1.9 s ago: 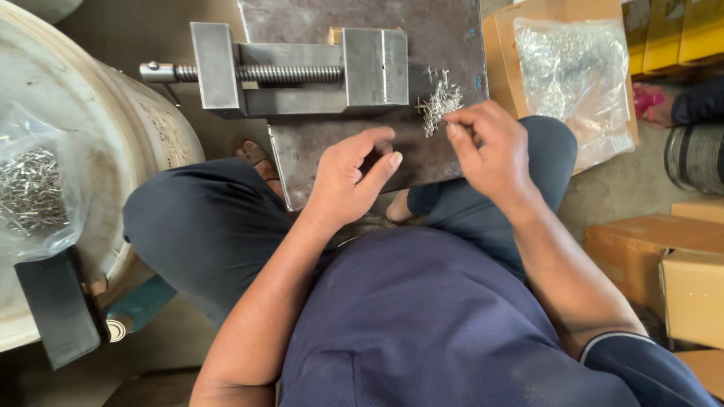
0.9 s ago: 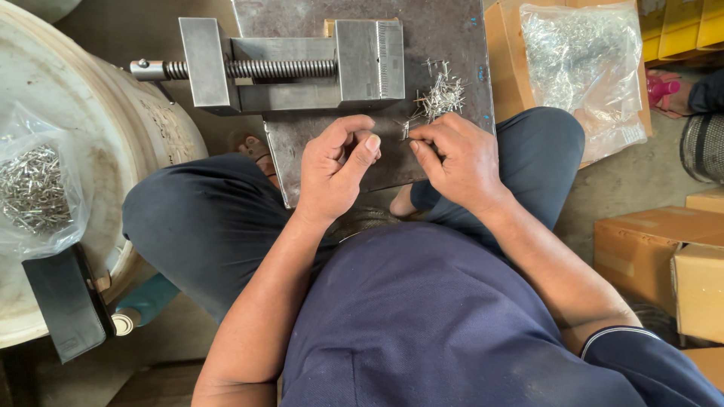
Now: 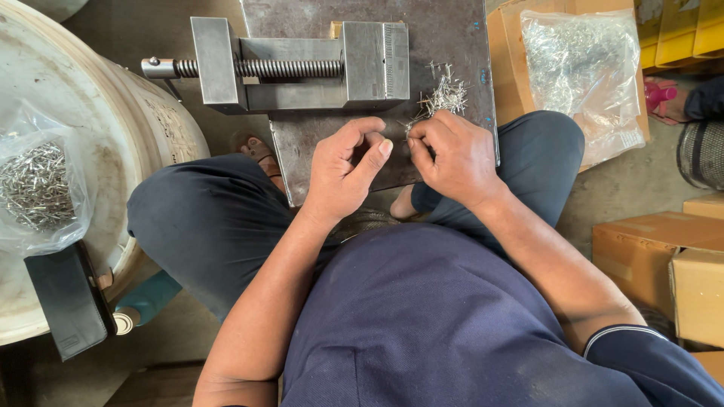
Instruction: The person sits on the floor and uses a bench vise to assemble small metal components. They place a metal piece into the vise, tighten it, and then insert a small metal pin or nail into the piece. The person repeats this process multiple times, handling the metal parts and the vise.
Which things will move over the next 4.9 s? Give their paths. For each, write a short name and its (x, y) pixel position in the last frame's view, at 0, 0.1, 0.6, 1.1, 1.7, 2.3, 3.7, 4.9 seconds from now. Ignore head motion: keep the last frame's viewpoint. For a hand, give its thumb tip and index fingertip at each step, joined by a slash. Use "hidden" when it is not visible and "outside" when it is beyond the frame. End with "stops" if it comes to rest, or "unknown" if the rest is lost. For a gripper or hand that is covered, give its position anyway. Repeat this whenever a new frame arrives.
small metal pin: (407, 129) (407, 129) (400, 149) (399, 119) (389, 100) hidden hidden hidden
small metal pin: hidden hidden hidden hidden hidden hidden (413, 130) (397, 152)
left hand: (388, 146)/(385, 129) (389, 146)/(386, 129) (394, 153)/(393, 151) (391, 151)/(386, 118) (397, 161)/(387, 111) (396, 160)/(386, 114) (389, 151)/(386, 135) (395, 161)/(396, 143)
right hand: (411, 141)/(417, 139) (413, 142)/(419, 140) (412, 140)/(410, 147) (412, 117)/(417, 110) (400, 98)/(401, 94) (406, 102)/(406, 88) (416, 143)/(421, 141) (418, 147)/(412, 147)

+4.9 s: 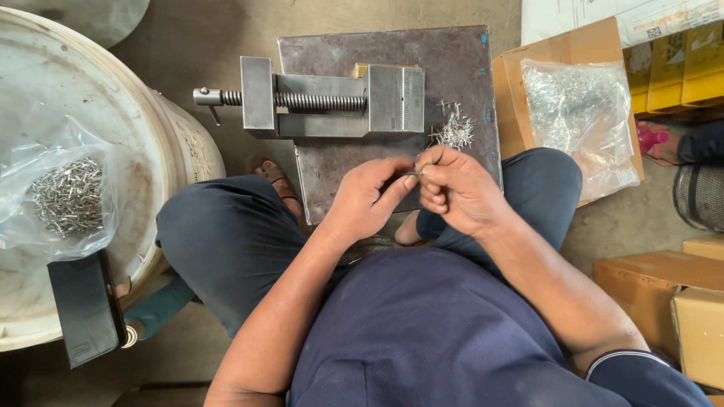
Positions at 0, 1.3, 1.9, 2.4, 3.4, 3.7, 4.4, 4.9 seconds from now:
small metal pin: (413, 174) (406, 141) (404, 140) (405, 138) (408, 137) (407, 137) hidden hidden
left hand: (412, 181)/(413, 165) (412, 179)/(408, 151) (414, 185)/(410, 147) (414, 186)/(410, 144) (414, 187)/(410, 144) (413, 187)/(409, 146) (179, 85)/(201, 75) (198, 54)/(217, 68)
right hand: (432, 171)/(427, 171) (414, 143)/(422, 142) (411, 143)/(414, 139) (412, 144)/(416, 141) (412, 136)/(422, 131) (411, 138)/(422, 132) (447, 170)/(450, 165) (448, 173)/(452, 169)

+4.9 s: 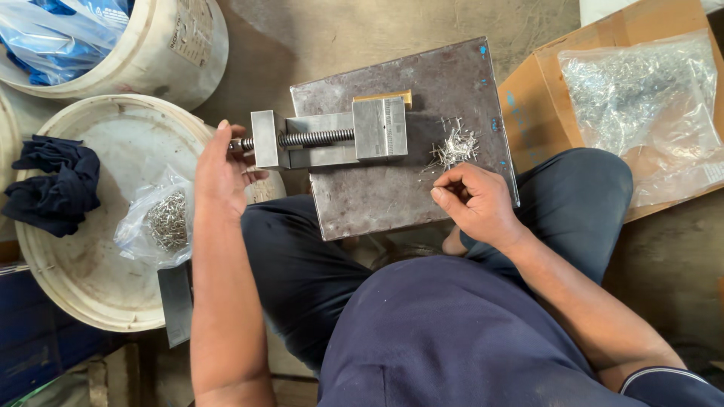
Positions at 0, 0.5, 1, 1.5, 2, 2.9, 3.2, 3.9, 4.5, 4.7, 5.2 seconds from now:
steel bench vise: (326, 137) (325, 138) (325, 133) (319, 154) (331, 144) (332, 137) (333, 134) (335, 142) (322, 133) stops
brass hexagonal rod: (382, 96) (382, 96) (382, 96) (382, 96) (382, 96) (382, 96) (382, 96) (382, 96) (382, 96) (378, 85) (366, 55)
left hand: (223, 126)/(241, 131) (205, 109)/(186, 93) (218, 148)/(203, 136) (236, 111)/(230, 119) (260, 119)/(254, 140) (260, 117)/(258, 143) (257, 119)/(262, 142) (257, 126)/(260, 147) (338, 164)/(293, 123) (390, 159)/(342, 88) (394, 163)/(348, 86)
right hand: (435, 192)/(441, 188) (433, 194)/(438, 189) (431, 193)/(437, 189) (328, 205)/(319, 141) (352, 175)/(353, 107) (354, 163)/(353, 98) (356, 166)/(354, 96) (354, 174)/(358, 108) (385, 56)/(372, 55) (341, 80)/(350, 100) (360, 58)/(365, 58)

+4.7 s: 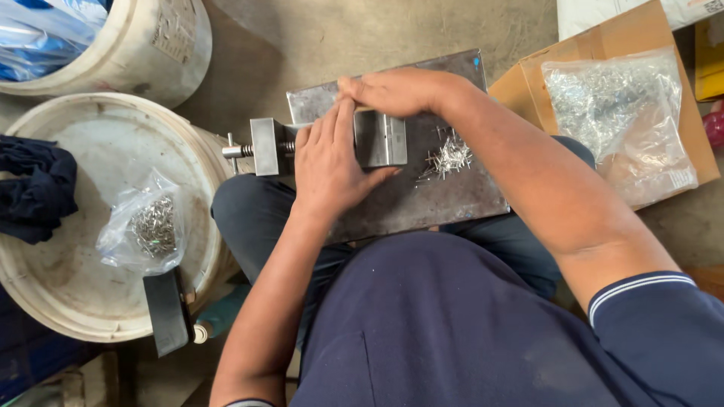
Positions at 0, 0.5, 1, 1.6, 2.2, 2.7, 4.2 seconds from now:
brass hexagonal rod: (375, 99) (370, 62) (432, 102) hidden hidden hidden hidden
left hand: (395, 169)/(352, 98) (400, 174)/(358, 96) (389, 180)/(373, 126) (382, 177)/(373, 129) (383, 176)/(373, 128) (382, 178)/(373, 125) (376, 178)/(369, 123)
right hand: (347, 88)/(351, 106) (366, 66)/(369, 65) (480, 22)/(454, 76) (425, 42)/(427, 94) (401, 76)/(410, 121) (413, 90)/(418, 126) (420, 141)/(426, 172)

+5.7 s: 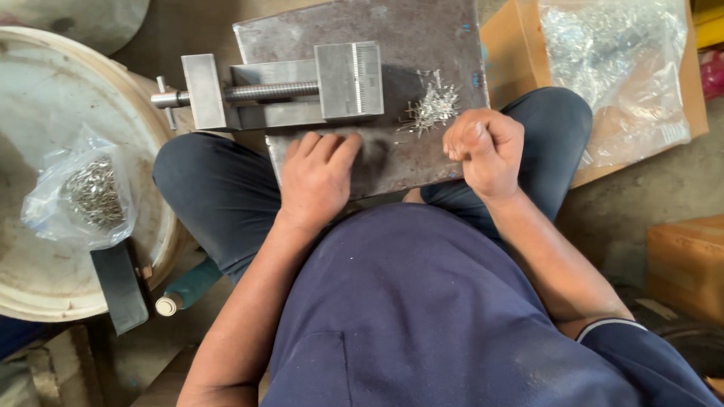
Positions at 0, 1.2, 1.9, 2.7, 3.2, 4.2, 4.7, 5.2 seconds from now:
small metal pin: hidden (361, 185) (362, 154) (359, 127) (358, 127) (363, 122) (370, 120) (373, 120)
left hand: (348, 158)/(356, 137) (359, 199)/(362, 198) (364, 169)/(345, 152) (355, 132)/(316, 96) (353, 135)/(317, 102) (357, 129)/(319, 96) stops
right hand: (477, 129)/(463, 150) (371, 185)/(369, 178) (370, 156)/(372, 146) (363, 130)/(363, 124) (366, 135)/(366, 126) (370, 125)/(371, 117) (374, 119)/(380, 118) (374, 122)/(389, 113)

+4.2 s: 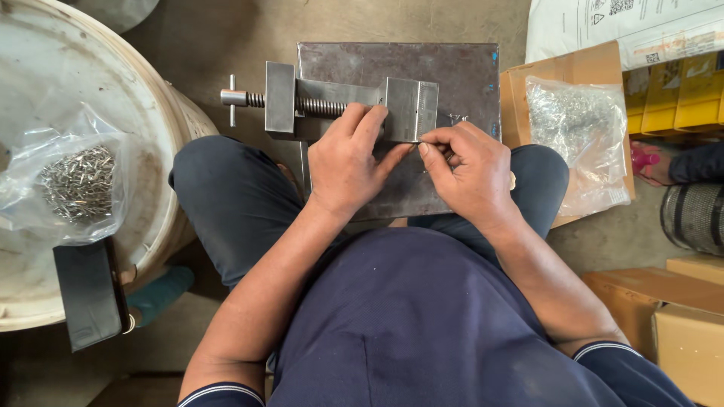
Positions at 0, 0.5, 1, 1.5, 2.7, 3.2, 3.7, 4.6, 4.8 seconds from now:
brass hexagonal rod: (510, 181) (510, 181) (510, 181) (510, 181) (516, 178) (516, 163) (508, 94) (526, 75) (526, 70)
left hand: (409, 147)/(385, 110) (408, 147)/(385, 105) (406, 146)/(384, 105) (412, 142)/(387, 102) (448, 96)/(429, 30) (440, 54)/(426, 21) (409, 33)/outside (427, 42)/(404, 2) (424, 45)/outside
right hand: (423, 145)/(427, 138) (424, 140)/(430, 140) (420, 144)/(435, 138) (437, 142)/(446, 125) (471, 187)/(498, 156) (477, 175)/(486, 154) (455, 111)/(475, 82) (468, 95)/(481, 66) (467, 93)/(483, 64)

